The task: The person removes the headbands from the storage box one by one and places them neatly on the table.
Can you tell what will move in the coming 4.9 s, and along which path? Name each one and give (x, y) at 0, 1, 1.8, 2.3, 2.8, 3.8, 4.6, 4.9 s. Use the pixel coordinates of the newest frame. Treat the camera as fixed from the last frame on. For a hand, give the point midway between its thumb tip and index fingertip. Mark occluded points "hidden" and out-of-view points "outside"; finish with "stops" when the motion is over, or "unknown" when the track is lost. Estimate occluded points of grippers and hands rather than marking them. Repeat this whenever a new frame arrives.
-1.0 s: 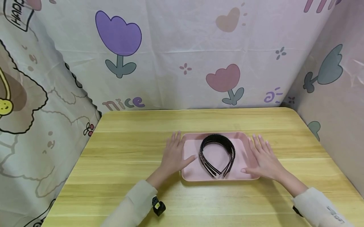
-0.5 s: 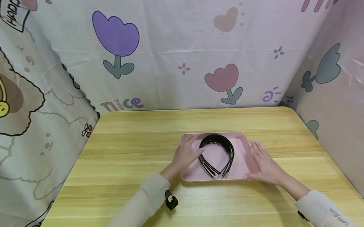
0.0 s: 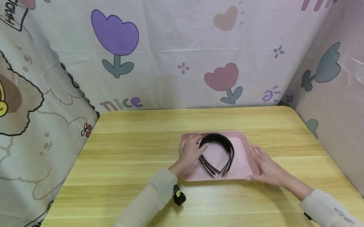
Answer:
black toothed headband: (216, 154) (216, 154) (215, 152) (209, 145) (196, 138) (172, 130) (165, 133) (168, 134)
left hand: (203, 141) (201, 143) (200, 140) (193, 135) (180, 128) (156, 121) (150, 124) (152, 126)

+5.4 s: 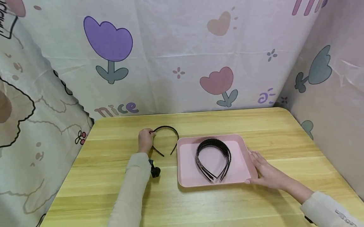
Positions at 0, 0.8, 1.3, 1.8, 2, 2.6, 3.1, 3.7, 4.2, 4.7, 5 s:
left hand: (150, 133) (148, 130) (157, 126) (173, 130) (177, 132) (190, 140) (197, 148) (197, 149) (197, 149) (196, 148) (195, 146)

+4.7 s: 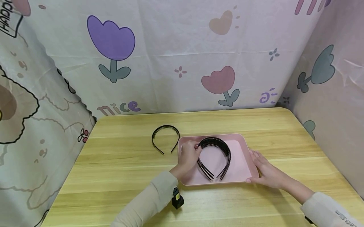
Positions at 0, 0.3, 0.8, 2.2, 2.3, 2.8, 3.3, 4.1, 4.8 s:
black toothed headband: (214, 157) (212, 157) (202, 154) (166, 145) (164, 144) (153, 142) (146, 141) (136, 140) (136, 141)
left hand: (197, 147) (196, 145) (186, 141) (149, 136) (146, 136) (135, 135) (127, 133) (118, 134) (117, 135)

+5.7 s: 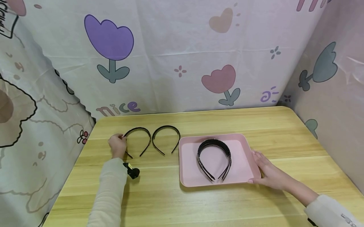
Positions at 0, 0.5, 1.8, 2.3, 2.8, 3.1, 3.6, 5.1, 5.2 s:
left hand: (118, 136) (117, 134) (136, 137) (143, 140) (154, 141) (161, 142) (174, 144) (197, 147) (198, 147)

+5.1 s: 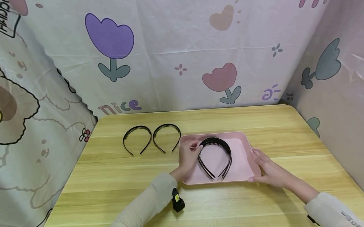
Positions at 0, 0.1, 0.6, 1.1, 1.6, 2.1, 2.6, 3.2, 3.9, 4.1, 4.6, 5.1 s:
black toothed headband: (214, 157) (214, 157) (214, 157) (215, 157) (215, 157) (212, 156) (204, 153) (186, 156) (168, 163) (165, 166) (163, 170) (161, 175)
left hand: (197, 145) (198, 145) (198, 145) (198, 146) (198, 144) (195, 141) (187, 140) (169, 143) (150, 151) (147, 154) (145, 159) (144, 164)

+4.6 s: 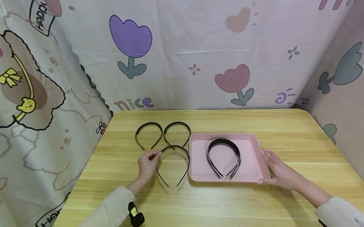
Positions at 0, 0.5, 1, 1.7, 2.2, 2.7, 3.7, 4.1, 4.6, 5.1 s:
left hand: (156, 154) (155, 158) (155, 161) (156, 163) (154, 157) (159, 145) (189, 141) (198, 142) (204, 147) (207, 151)

